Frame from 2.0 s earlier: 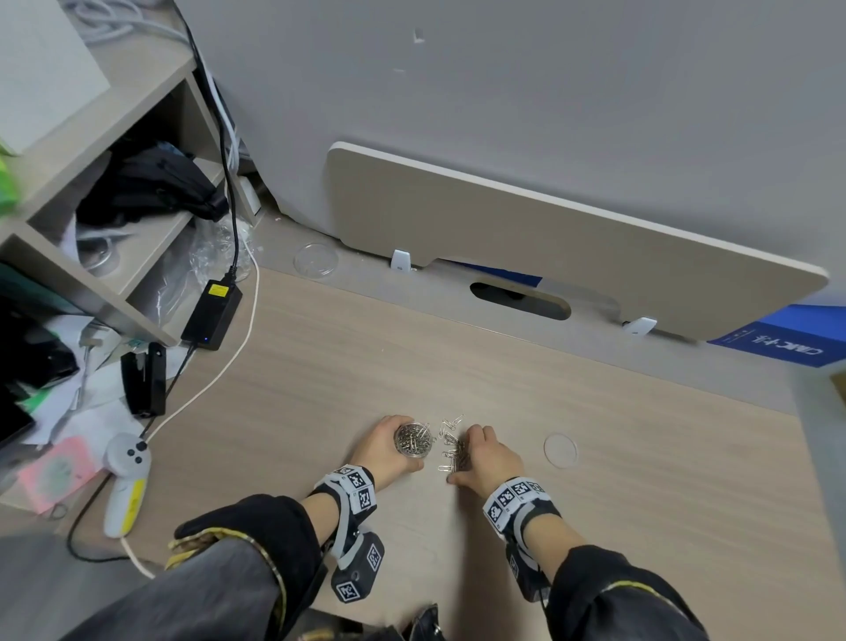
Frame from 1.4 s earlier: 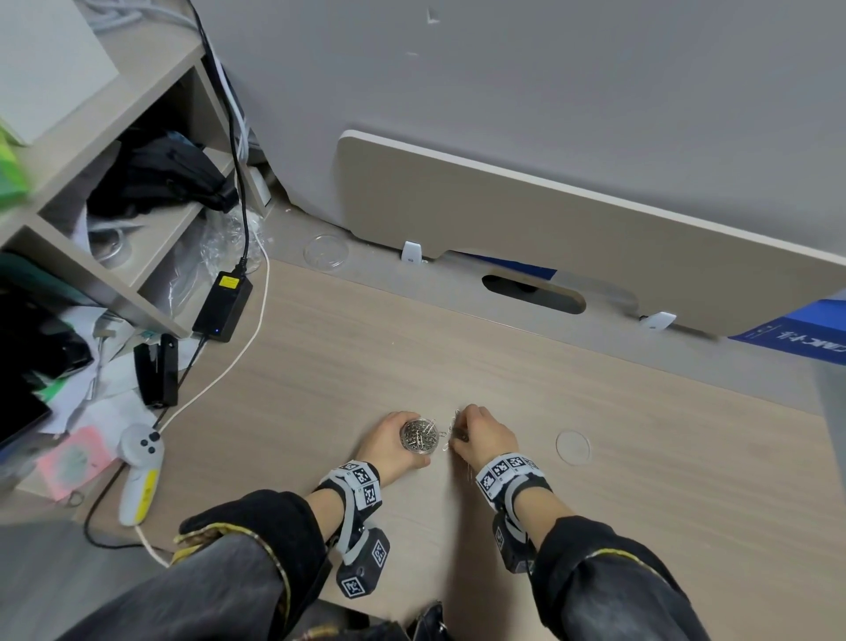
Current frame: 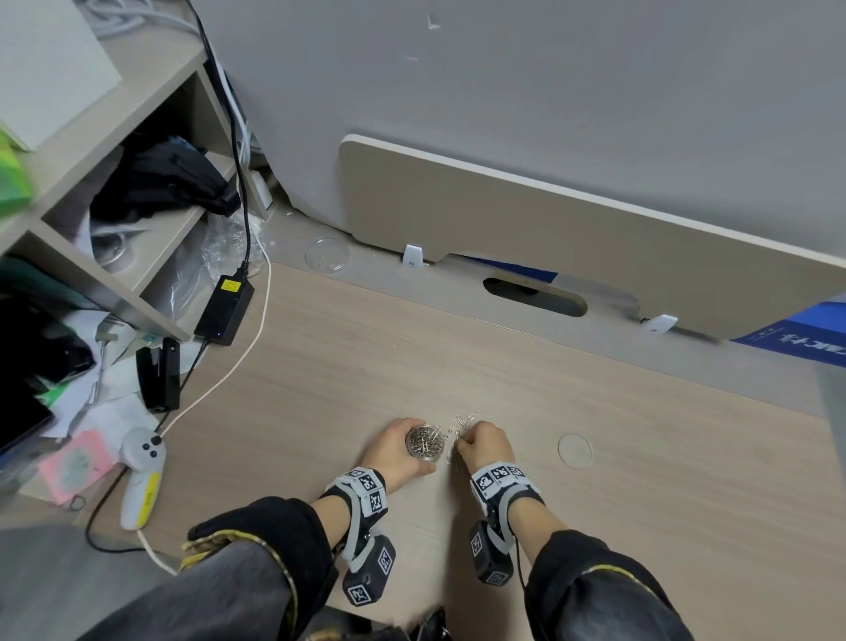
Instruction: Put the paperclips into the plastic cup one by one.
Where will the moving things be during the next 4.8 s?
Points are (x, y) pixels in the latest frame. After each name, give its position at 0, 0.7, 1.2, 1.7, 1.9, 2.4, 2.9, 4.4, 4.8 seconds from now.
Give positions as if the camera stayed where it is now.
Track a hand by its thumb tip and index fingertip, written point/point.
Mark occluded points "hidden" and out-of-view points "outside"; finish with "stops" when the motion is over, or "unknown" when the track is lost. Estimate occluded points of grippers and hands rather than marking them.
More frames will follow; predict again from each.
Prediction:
small clear plastic cup: (424, 443) (435, 444) (433, 446) (432, 445) (433, 446) (443, 448) (442, 443) (410, 429) (411, 431)
left hand: (438, 470)/(427, 429) (452, 475)/(449, 437) (446, 474)/(434, 432) (443, 475)/(433, 431) (447, 476)/(434, 433) (458, 480)/(448, 435) (452, 474)/(445, 431) (423, 457)/(411, 416) (425, 459)/(411, 417)
right hand: (463, 442)/(464, 447) (434, 441)/(443, 444) (451, 471)/(480, 459) (465, 462)/(466, 463) (467, 466)/(464, 466) (460, 445)/(466, 445) (462, 432)/(459, 427) (451, 427)/(455, 427) (452, 432)/(453, 438)

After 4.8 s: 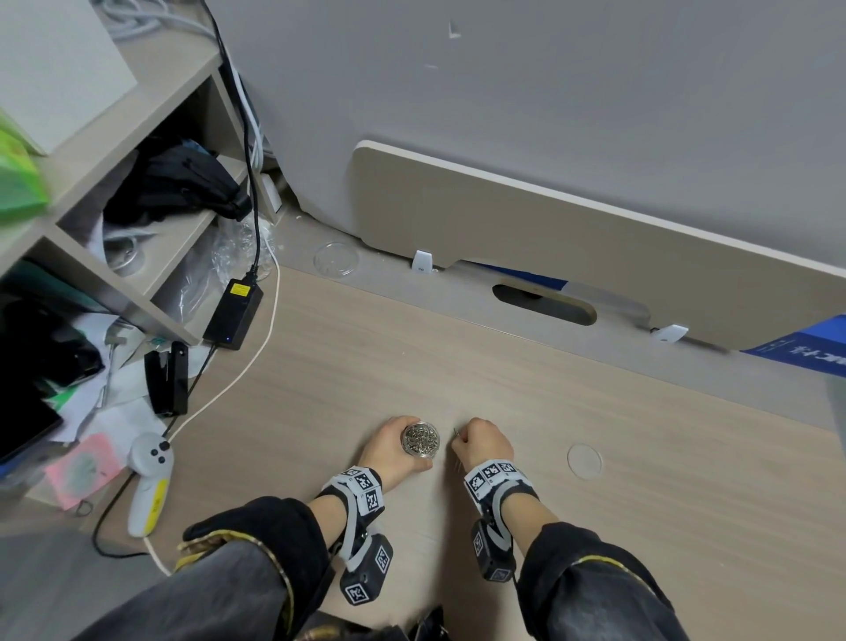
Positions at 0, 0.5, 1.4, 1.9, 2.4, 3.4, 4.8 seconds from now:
small clear plastic cup: (420, 440) (449, 441) (440, 440) (443, 443) (445, 448) (456, 457) (454, 459)
bunch of silver paperclips: hidden hidden (472, 475) (470, 465) (473, 463) (478, 450) hidden
left hand: (435, 469)/(420, 426) (466, 472)/(461, 431) (454, 467)/(438, 424) (457, 470)/(441, 428) (457, 475)/(442, 432) (467, 489)/(457, 443) (468, 490)/(461, 447)
right hand: (462, 441)/(463, 448) (459, 442)/(461, 441) (470, 508)/(485, 456) (477, 473)/(481, 462) (477, 472)/(484, 468) (480, 460)/(490, 460) (460, 455)/(466, 458)

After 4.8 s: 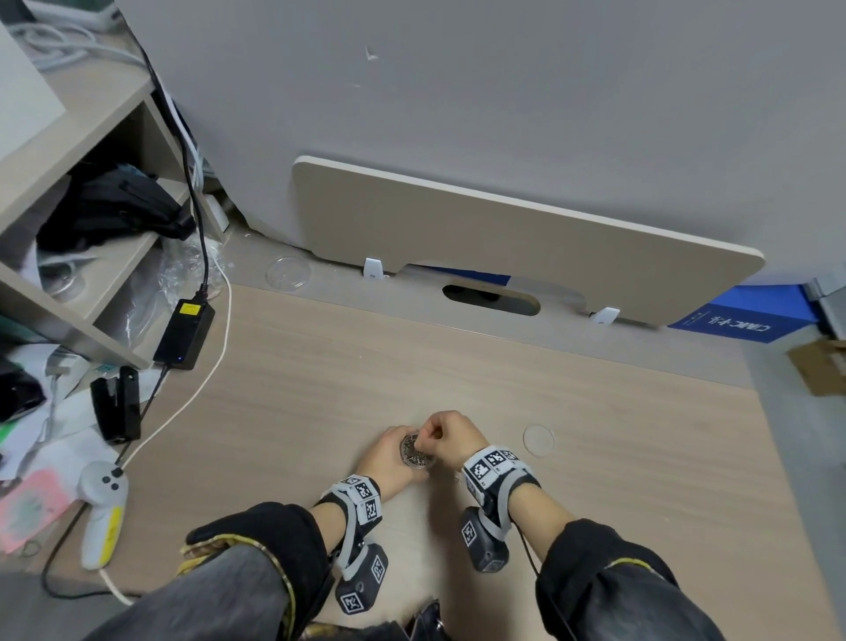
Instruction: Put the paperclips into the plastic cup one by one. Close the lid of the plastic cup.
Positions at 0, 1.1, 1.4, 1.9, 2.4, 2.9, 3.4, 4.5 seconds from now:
small clear plastic cup: (415, 451) (392, 443) (390, 442) (390, 442) (444, 444) (392, 433) (405, 441) (480, 433)
round clear plastic lid: (539, 440) (539, 440) (539, 440) (539, 440) (539, 440) (539, 440) (539, 440) (511, 413)
left hand: (429, 478)/(421, 439) (408, 468)/(393, 431) (403, 469)/(389, 430) (404, 468)/(391, 431) (456, 473)/(447, 432) (408, 460)/(393, 424) (421, 470)/(406, 433) (495, 463)/(483, 427)
right hand: (419, 445)/(424, 446) (423, 445)/(439, 445) (421, 449)/(430, 446) (423, 448)/(434, 452) (443, 435)/(452, 438) (430, 453)/(435, 450) (427, 443)/(431, 443) (498, 422)/(507, 405)

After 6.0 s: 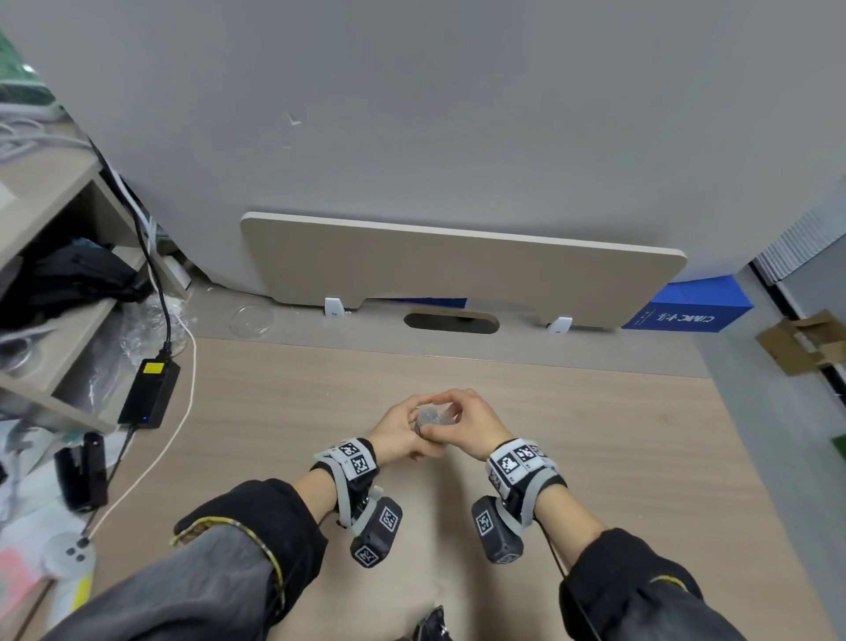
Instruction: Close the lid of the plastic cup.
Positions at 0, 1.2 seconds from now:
small clear plastic cup: (434, 420) (466, 391)
round clear plastic lid: (435, 415) (467, 384)
left hand: (441, 457)/(441, 406) (426, 405)/(423, 387)
right hand: (423, 431)/(432, 407) (460, 380)/(481, 386)

